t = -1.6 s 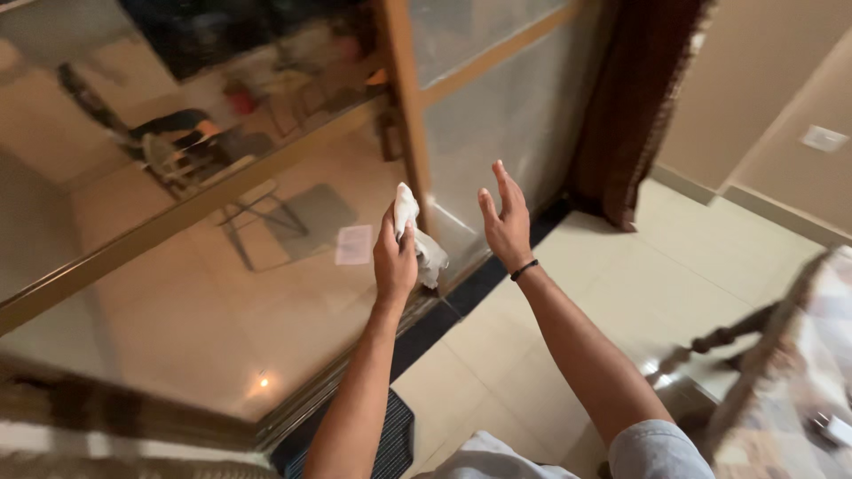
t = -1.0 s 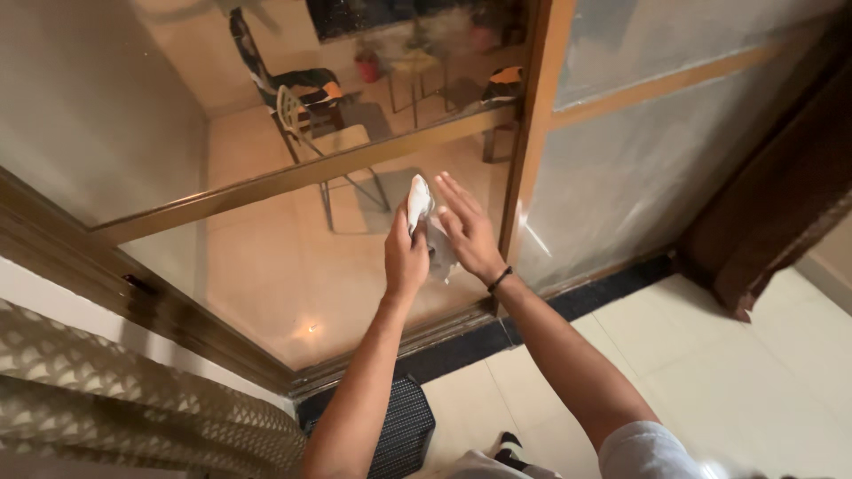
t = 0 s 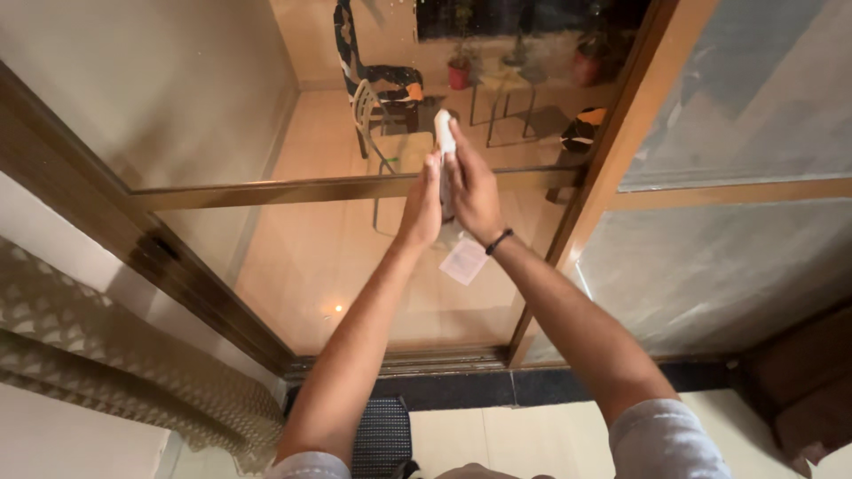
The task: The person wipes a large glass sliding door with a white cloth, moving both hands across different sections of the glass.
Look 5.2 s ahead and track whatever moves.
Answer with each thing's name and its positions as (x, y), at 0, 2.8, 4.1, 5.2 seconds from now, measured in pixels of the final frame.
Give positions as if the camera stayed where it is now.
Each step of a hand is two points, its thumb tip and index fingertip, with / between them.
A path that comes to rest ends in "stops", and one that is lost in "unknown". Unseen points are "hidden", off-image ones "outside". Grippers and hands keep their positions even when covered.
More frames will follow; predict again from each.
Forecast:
white cloth: (446, 160) outside outside outside
left hand: (429, 162)/(444, 146) outside outside outside
right hand: (449, 156)/(455, 121) outside outside outside

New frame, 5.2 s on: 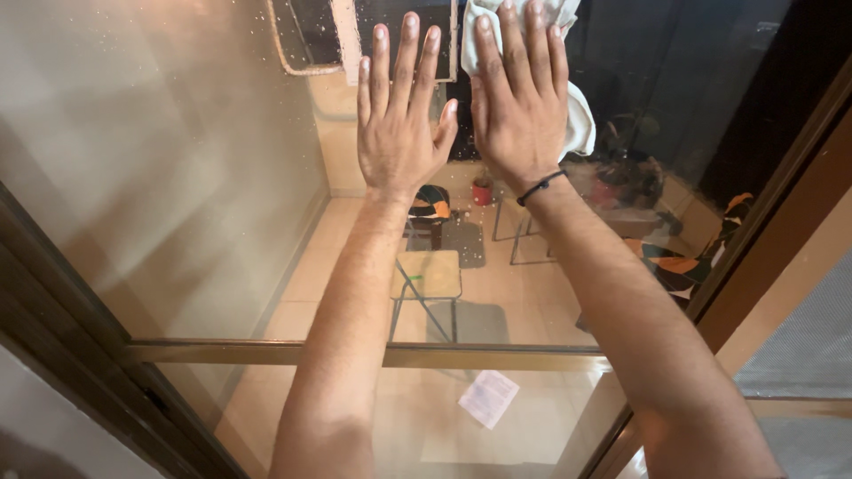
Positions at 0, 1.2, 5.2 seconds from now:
white cloth: (535, 64) (739, 101) hidden
left hand: (452, 100)/(430, 30) (450, 97)/(429, 27) (450, 102)/(419, 44)
right hand: (480, 75)/(486, 17) (692, 41)/outside unknown

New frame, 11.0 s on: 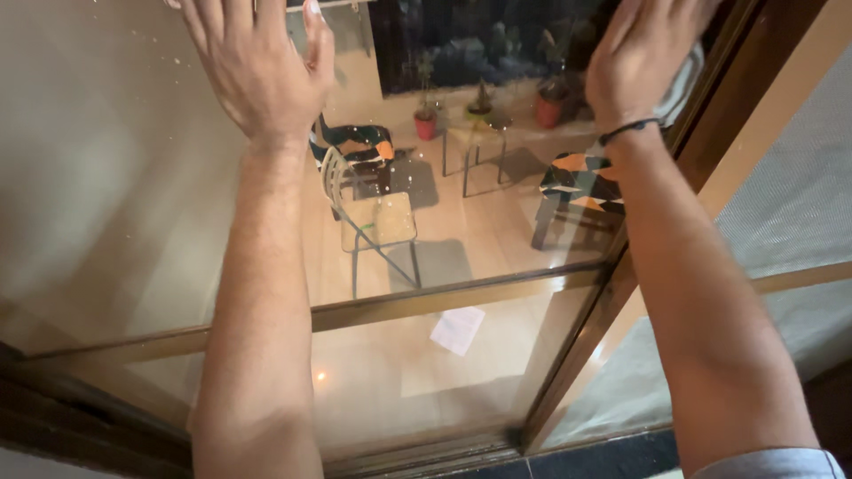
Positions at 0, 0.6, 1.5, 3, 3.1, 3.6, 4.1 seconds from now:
white cloth: (674, 60) (531, 55) (506, 60) (569, 65) (596, 69) (640, 78) (528, 60)
left hand: (302, 20)/outside (294, 20)/outside (302, 30)/outside (282, 73)/outside (284, 77)/(234, 0) (286, 75)/outside (295, 72)/outside
right hand: outside (466, 35)/outside (438, 49)/outside (504, 40)/outside (541, 34)/outside (604, 33)/outside (449, 24)/outside

